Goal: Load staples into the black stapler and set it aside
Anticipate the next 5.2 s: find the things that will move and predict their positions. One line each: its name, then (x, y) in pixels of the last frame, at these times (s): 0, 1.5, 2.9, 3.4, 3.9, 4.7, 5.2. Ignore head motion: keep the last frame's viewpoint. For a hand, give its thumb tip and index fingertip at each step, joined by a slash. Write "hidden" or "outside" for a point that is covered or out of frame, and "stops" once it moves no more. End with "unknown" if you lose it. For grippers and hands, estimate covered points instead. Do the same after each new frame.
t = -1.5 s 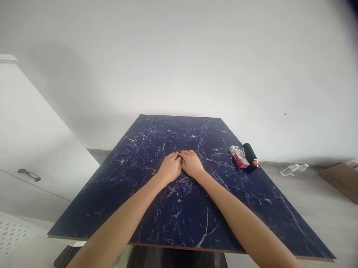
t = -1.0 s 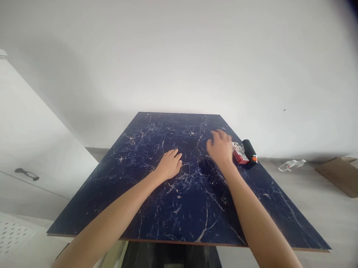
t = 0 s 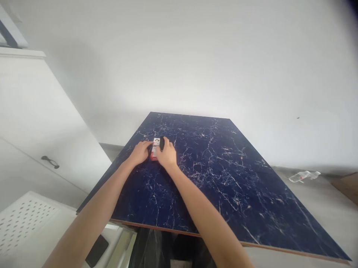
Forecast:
black stapler with orange button: (162, 144) (160, 146) (157, 144) (157, 144) (156, 145) (154, 139) (155, 141)
red and white staple box: (154, 153) hidden hidden hidden (140, 146) (158, 148) (158, 150)
left hand: (147, 148)/(154, 143) (156, 150)/(157, 141) (154, 148)/(155, 143) (155, 148)/(156, 143) (143, 148)/(141, 145) (158, 151)/(161, 147) (157, 148)/(159, 143)
right hand: (161, 147)/(166, 137) (176, 143)/(170, 141) unknown

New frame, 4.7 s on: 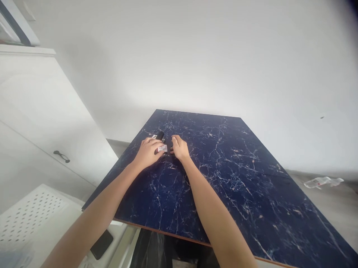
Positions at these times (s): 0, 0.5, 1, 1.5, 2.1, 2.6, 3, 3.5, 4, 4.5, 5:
silver strip of staples: hidden (154, 174) (151, 178) (159, 154) stops
left hand: (163, 151)/(165, 146) (161, 147)/(163, 143) (149, 138)/(153, 140) (150, 138)/(153, 140) (148, 138)/(152, 140) (145, 137)/(148, 136) (195, 159)/(197, 149) (205, 164)/(208, 162) (205, 165)/(207, 162) (205, 165)/(208, 163) (193, 151)/(197, 150)
right hand: (174, 138)/(170, 138) (167, 142)/(167, 149) (150, 177)/(155, 172) (162, 158)/(161, 157) (175, 152)/(172, 151) (205, 151)/(204, 149) (201, 164)/(204, 146) (200, 166)/(197, 154) stops

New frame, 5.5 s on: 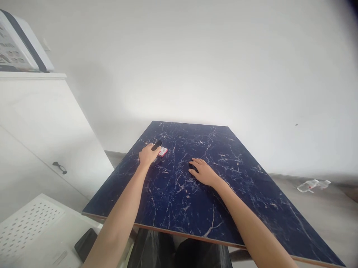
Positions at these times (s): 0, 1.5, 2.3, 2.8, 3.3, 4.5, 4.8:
black stapler with orange button: (157, 146) (181, 165) (191, 160) (191, 160) (191, 160) (185, 164) (185, 164)
red and white staple box: (163, 152) (191, 172) stops
silver strip of staples: (154, 159) (154, 159) hidden hidden (186, 164) (196, 165) (195, 165)
left hand: (159, 147)/(156, 148) (176, 157)/(170, 165) (191, 168)/(194, 168) (188, 164)/(186, 151) (183, 160)/(185, 157) (167, 151)/(169, 149) (168, 151)/(169, 148)
right hand: (189, 169)/(188, 163) (202, 166)/(199, 163) (205, 155)/(201, 153) (191, 170)/(184, 165) (189, 167)/(188, 165) (199, 166)/(196, 165) (200, 165)/(195, 164)

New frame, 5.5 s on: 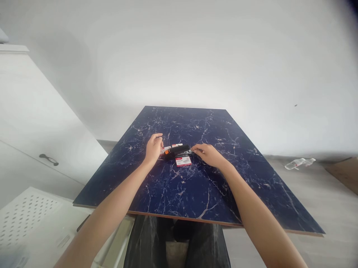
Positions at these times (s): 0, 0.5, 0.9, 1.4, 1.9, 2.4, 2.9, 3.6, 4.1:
black stapler with orange button: (177, 151) (178, 151) (177, 151) (178, 149) (179, 150) (190, 153) (190, 148) (192, 153) (192, 152)
red and white staple box: (183, 161) (183, 161) (183, 161) (183, 161) (183, 161) (183, 161) (187, 170) (186, 159) (189, 160)
red and white staple box: (165, 150) (165, 150) (165, 150) hidden hidden hidden (185, 160) hidden hidden
left hand: (161, 138)/(163, 135) (162, 138)/(165, 137) (164, 139)/(168, 140) (177, 153)/(179, 149) (178, 152)/(175, 149) (175, 152)/(178, 147) (189, 167)/(191, 159) (184, 160)/(185, 156) (188, 168)/(191, 158)
right hand: (196, 150)/(190, 151) (196, 150)/(191, 151) (195, 151)/(191, 151) (183, 165)/(186, 165) (185, 158)/(187, 158) (194, 144)/(194, 145) (188, 150)/(189, 140) (189, 147)/(190, 151) (189, 147)/(191, 151)

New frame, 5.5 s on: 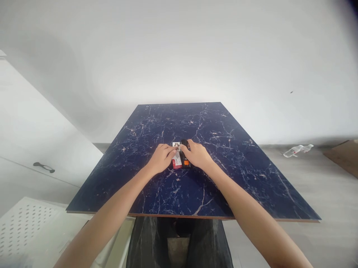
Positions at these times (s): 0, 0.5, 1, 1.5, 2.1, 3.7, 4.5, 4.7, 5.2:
black stapler with orange button: (185, 153) (185, 154) (184, 154) (185, 154) (185, 153) (241, 130) (245, 130) (248, 131) (246, 136)
red and white staple box: (177, 161) (176, 161) (175, 161) (177, 161) (177, 161) hidden hidden hidden (237, 142)
small white patterned box: (176, 147) (177, 148) (176, 148) (176, 147) (176, 148) (230, 132) (233, 132) stops
left hand: (175, 150)/(178, 149) (176, 173)/(178, 145) (169, 166)/(178, 150) (170, 163)/(179, 150) (171, 162)/(176, 146) (230, 148)/(231, 130) (226, 146)/(225, 131) (208, 154)/(211, 141) (191, 153)/(192, 143)
right hand: (182, 145)/(185, 147) (182, 145)/(185, 147) (182, 145)/(185, 147) (182, 145)/(186, 148) (182, 145)/(185, 147) (232, 134)/(243, 126) (234, 137)/(245, 125) (235, 132)/(245, 124) (193, 141)/(187, 135)

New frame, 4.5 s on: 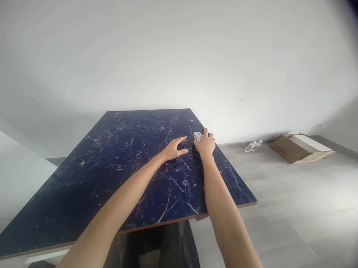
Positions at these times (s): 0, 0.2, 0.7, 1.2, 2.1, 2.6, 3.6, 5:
black stapler with orange button: (205, 134) (206, 135) (206, 139) (206, 139) (206, 139) (206, 139) (194, 136) (103, 151)
red and white staple box: hidden hidden (199, 145) (199, 145) (199, 145) (199, 145) (188, 145) (92, 162)
small white patterned box: (197, 136) (197, 135) (196, 137) (196, 137) (196, 137) (196, 137) (187, 137) hidden
left hand: (188, 150)/(188, 136) (173, 159)/(175, 146) (157, 160)/(159, 150) (156, 161)/(159, 153) (155, 161)/(159, 154) (154, 162)/(158, 155) (71, 151)/(59, 143) (103, 161)/(104, 149)
right hand: (197, 140)/(205, 129) (197, 137)/(205, 129) (158, 148)/(153, 142) (156, 154)/(151, 151) (156, 155)/(151, 153) (156, 156)/(151, 152) (192, 139)/(197, 135) (112, 154)/(111, 145)

